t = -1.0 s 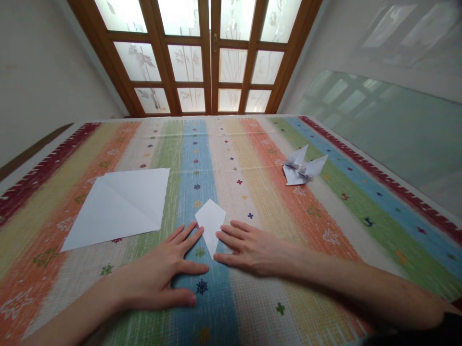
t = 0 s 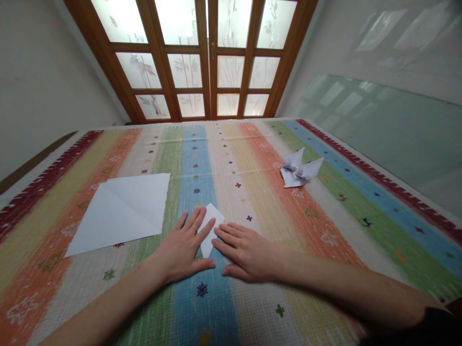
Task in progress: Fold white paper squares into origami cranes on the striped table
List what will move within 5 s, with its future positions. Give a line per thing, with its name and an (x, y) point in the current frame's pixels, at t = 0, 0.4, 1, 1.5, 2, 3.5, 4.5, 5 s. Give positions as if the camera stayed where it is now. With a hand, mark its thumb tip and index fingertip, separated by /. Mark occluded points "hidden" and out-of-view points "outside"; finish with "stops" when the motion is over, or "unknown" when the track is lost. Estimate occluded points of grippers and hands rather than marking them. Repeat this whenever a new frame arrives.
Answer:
partly folded white origami paper: (210, 228) (210, 228) (210, 230) (212, 223) (211, 223) (211, 223) (211, 223) (210, 218)
left hand: (215, 266)/(214, 221) (210, 246)/(211, 225) (208, 265)/(215, 214) (204, 233)/(207, 216) (202, 230)/(204, 219) (199, 216)/(197, 219) (198, 214)/(197, 218) (199, 211)/(195, 217)
right hand: (221, 277)/(212, 242) (217, 265)/(216, 247) (202, 292)/(214, 258) (218, 248)/(214, 237) (222, 218)/(216, 216) (220, 212)/(223, 216) (218, 211)/(222, 213) (219, 207)/(223, 213)

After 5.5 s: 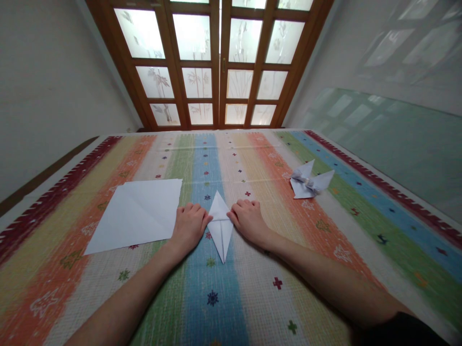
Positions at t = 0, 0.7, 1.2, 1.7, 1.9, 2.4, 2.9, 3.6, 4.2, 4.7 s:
partly folded white origami paper: (220, 224) (222, 225) (221, 225) (222, 225) (221, 225) (222, 224) (221, 222) (226, 229) stops
left hand: (210, 216)/(204, 222) (211, 228)/(224, 218) (218, 238)/(222, 216) (215, 237)/(224, 219) (218, 240)/(225, 218) (228, 252)/(226, 221) (228, 248)/(216, 206) (219, 242)/(227, 231) (226, 262)/(227, 231) (219, 227)/(210, 204)
right hand: (228, 212)/(232, 216) (236, 214)/(236, 213) (225, 284)/(221, 231) (233, 291)/(223, 242) (234, 303)/(220, 250) (237, 231)/(232, 225) (231, 218)/(226, 214) (245, 232)/(239, 234) (237, 245)/(232, 227) (228, 230)/(231, 216)

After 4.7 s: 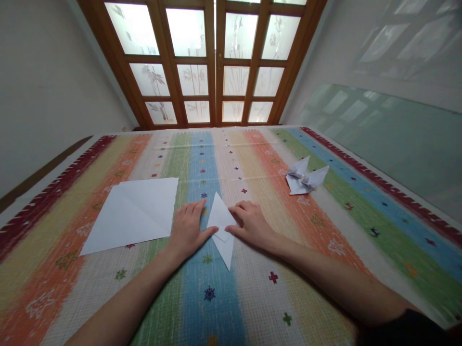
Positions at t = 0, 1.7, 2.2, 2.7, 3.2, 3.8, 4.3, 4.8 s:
left hand: (215, 225)/(206, 202) (213, 240)/(222, 234) (217, 244)/(219, 237) (218, 228)/(224, 209) (219, 233)/(223, 206) (217, 233)/(221, 208) (210, 240)/(208, 229) (228, 246)/(218, 242)
right hand: (225, 227)/(227, 214) (234, 231)/(230, 230) (225, 245)/(233, 236) (224, 266)/(225, 233) (229, 289)/(225, 251) (239, 267)/(235, 256) (239, 219)/(237, 214) (234, 231)/(240, 235)

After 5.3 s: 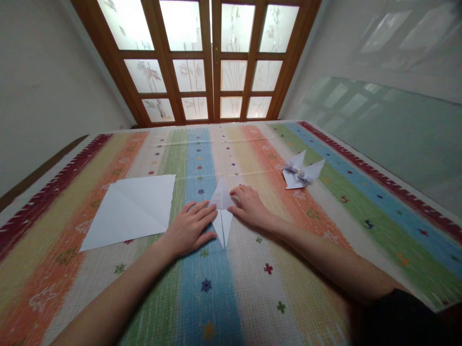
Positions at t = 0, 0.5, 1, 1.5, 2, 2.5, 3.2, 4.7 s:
partly folded white origami paper: (222, 212) (220, 214) (219, 211) (217, 205) (216, 211) (216, 210) (214, 209) (212, 210)
left hand: (216, 234)/(218, 215) (220, 234)/(220, 213) (224, 250)/(221, 215) (206, 224)/(216, 217) (201, 222)/(211, 218) (207, 226)/(210, 218) (206, 218)/(202, 222) (222, 263)/(214, 221)
right hand: (229, 206)/(229, 197) (228, 214)/(222, 213) (230, 216)/(226, 219) (223, 217)/(227, 218) (225, 222)/(223, 217) (222, 219)/(227, 218) (215, 223)/(220, 220) (213, 211)/(218, 212)

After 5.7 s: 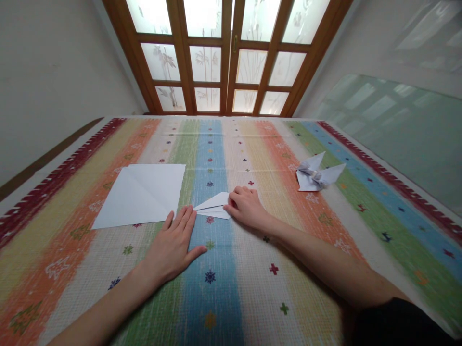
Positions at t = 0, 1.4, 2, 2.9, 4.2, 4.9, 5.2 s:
left hand: (206, 246)/(198, 212) (236, 244)/(224, 211) (234, 244)/(220, 213) (233, 243)/(220, 213) (229, 242)/(216, 210) stops
right hand: (225, 205)/(231, 207) (220, 196)/(215, 190) (220, 199)/(218, 195) (225, 200)/(224, 206) (209, 207)/(203, 207) (207, 211)/(201, 208) (208, 211)/(202, 207)

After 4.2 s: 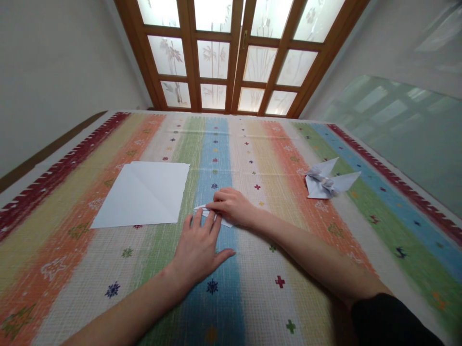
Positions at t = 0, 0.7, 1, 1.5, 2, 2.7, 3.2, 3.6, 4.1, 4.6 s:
left hand: (233, 249)/(220, 214) (233, 249)/(219, 217) (232, 250)/(220, 217) (231, 251)/(219, 216) (231, 252)/(219, 217) (233, 253)/(222, 217) (235, 253)/(232, 216) (234, 254)/(233, 217) (232, 246)/(232, 214) (228, 239)/(231, 216)
right hand: (212, 210)/(206, 210) (210, 215)/(204, 211) (211, 214)/(205, 210) (228, 204)/(224, 204) (230, 212)/(227, 209) (234, 211)/(230, 210) (245, 215)/(234, 213) (245, 215)/(234, 203) (241, 218)/(238, 207) (235, 215)/(233, 198)

